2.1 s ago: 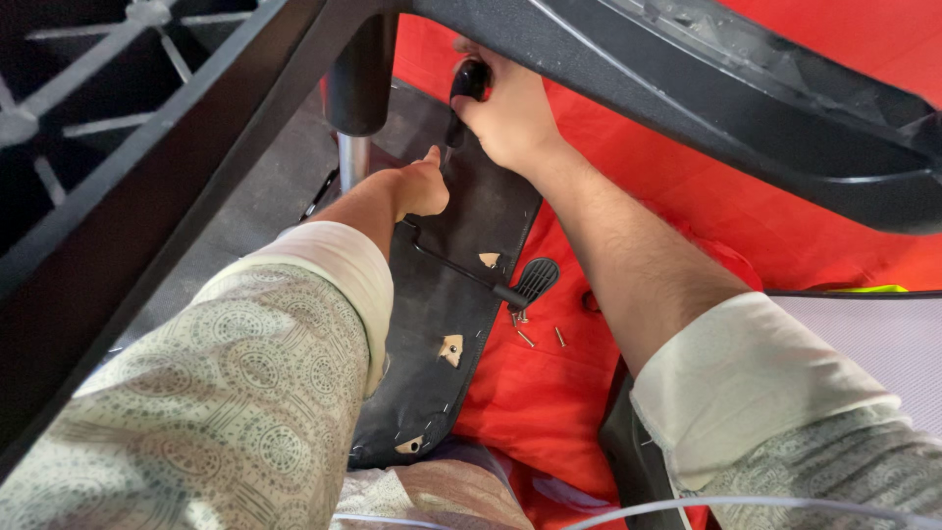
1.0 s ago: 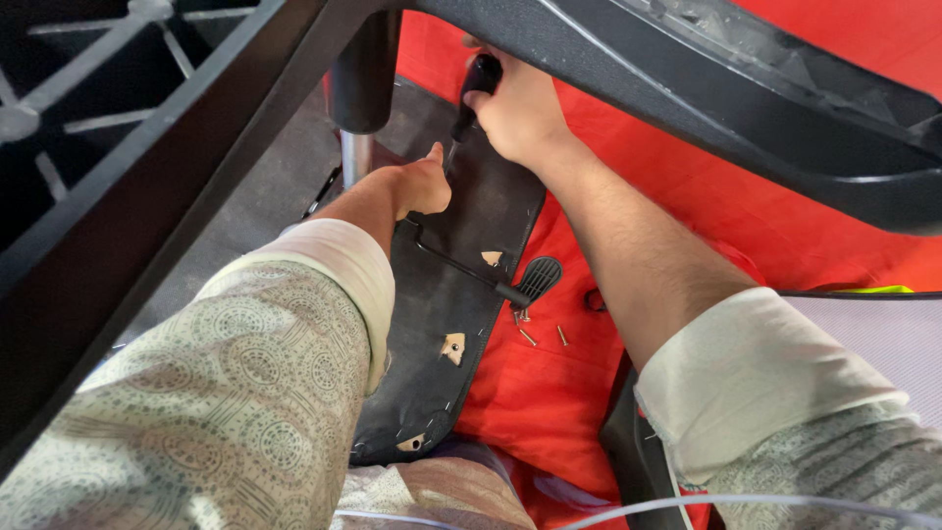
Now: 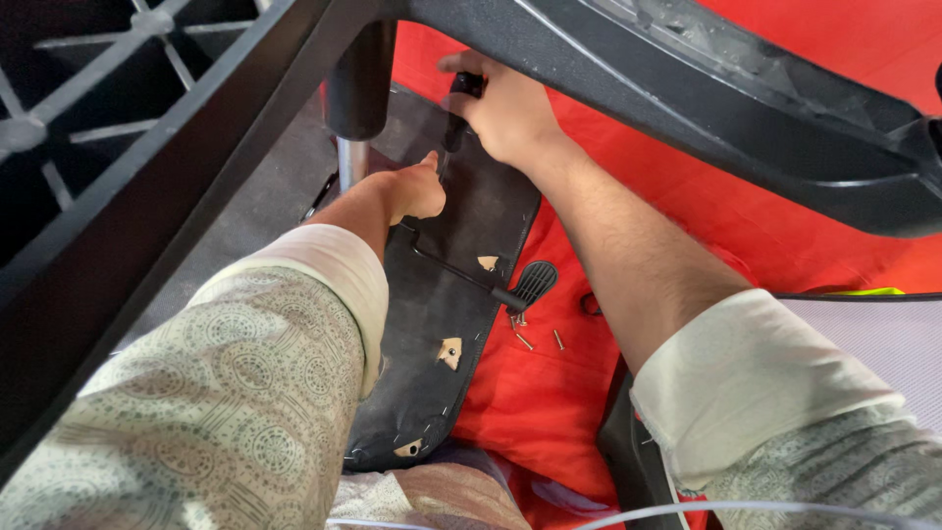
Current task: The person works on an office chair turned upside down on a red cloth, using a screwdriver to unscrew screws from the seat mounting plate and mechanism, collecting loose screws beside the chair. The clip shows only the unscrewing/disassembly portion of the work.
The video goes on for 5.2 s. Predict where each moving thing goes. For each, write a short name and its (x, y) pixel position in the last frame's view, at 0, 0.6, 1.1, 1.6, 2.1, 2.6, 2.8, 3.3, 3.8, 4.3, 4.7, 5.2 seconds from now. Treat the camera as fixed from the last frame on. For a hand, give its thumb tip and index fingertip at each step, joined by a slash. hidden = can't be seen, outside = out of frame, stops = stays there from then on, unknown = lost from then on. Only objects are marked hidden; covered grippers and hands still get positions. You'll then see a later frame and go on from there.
black-handled screwdriver: (455, 132) (453, 130) (454, 135) (451, 139) (456, 146) (507, 184) (513, 191) (520, 215) (553, 247) (600, 315) (599, 336) (504, 306)
left hand: (423, 201)/(428, 177) (422, 205)/(428, 192) (426, 205)/(430, 193) (425, 207)/(429, 194) (427, 207)/(431, 192) (402, 204)/(398, 205) (405, 188)/(402, 185) (399, 197)/(389, 172) (512, 191)/(488, 210) (532, 344)/(532, 342) (504, 343)/(505, 339) (412, 292)/(423, 307)
right hand: (453, 108)/(453, 72) (458, 111)/(462, 79) (454, 101)/(456, 57) (446, 106)/(446, 68) (451, 124)/(453, 92) (524, 158)/(536, 145) (534, 168)/(545, 158) (551, 195)/(558, 189) (604, 240)/(617, 240) (670, 336)/(639, 341) (668, 359)/(633, 359) (586, 310)/(568, 318)

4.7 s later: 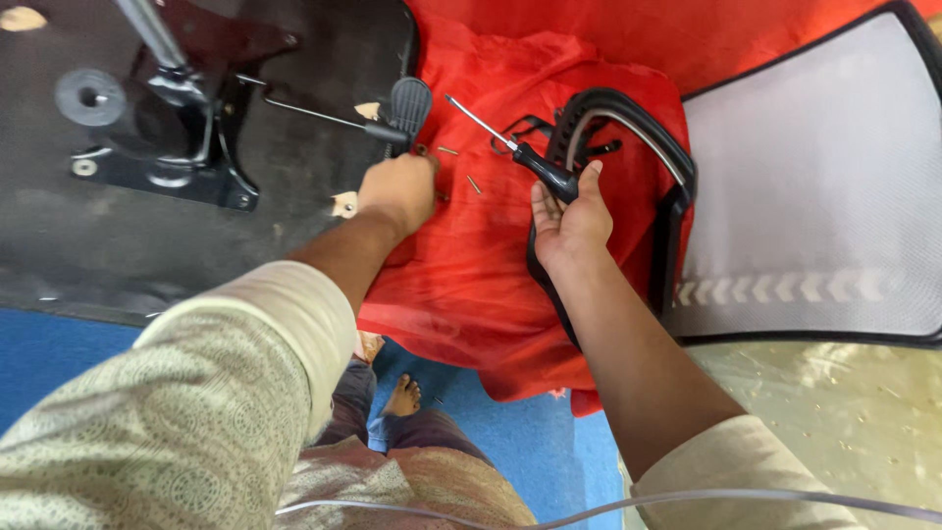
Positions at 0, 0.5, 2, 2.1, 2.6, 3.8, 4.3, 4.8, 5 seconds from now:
black-handled screwdriver: (524, 153) (381, 123) outside (5, 67) outside (73, 13) (58, 0) outside outside
left hand: (422, 184)/(427, 181) (269, 128)/(299, 150) (79, 152)/(92, 140) (82, 149)/(96, 137) (66, 114)/(93, 78) (56, 42)/(72, 55) (38, 29)/(59, 42) (54, 28)/(70, 32) (61, 18)/(80, 13)
right hand: (600, 161)/(565, 171) (472, 103)/(463, 124) outside outside outside outside outside outside outside

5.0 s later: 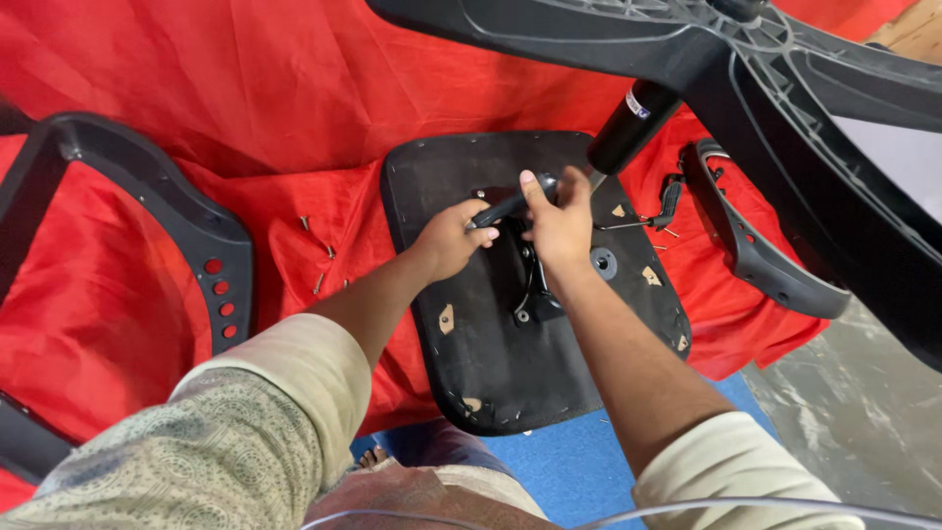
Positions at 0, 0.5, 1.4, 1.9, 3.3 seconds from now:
black-handled screwdriver: (492, 213) (492, 160) (480, 164) (471, 162) (468, 161)
silver screw: (480, 193) (480, 193) (458, 202) stops
left hand: (495, 234)/(494, 227) (434, 216)/(451, 184) (435, 223)/(454, 189) (427, 226)/(452, 189) (423, 227)/(450, 193)
right hand: (530, 179)/(553, 172) (500, 145)/(527, 123) (480, 141)/(511, 125) (465, 139)/(483, 115) (472, 144)/(482, 142)

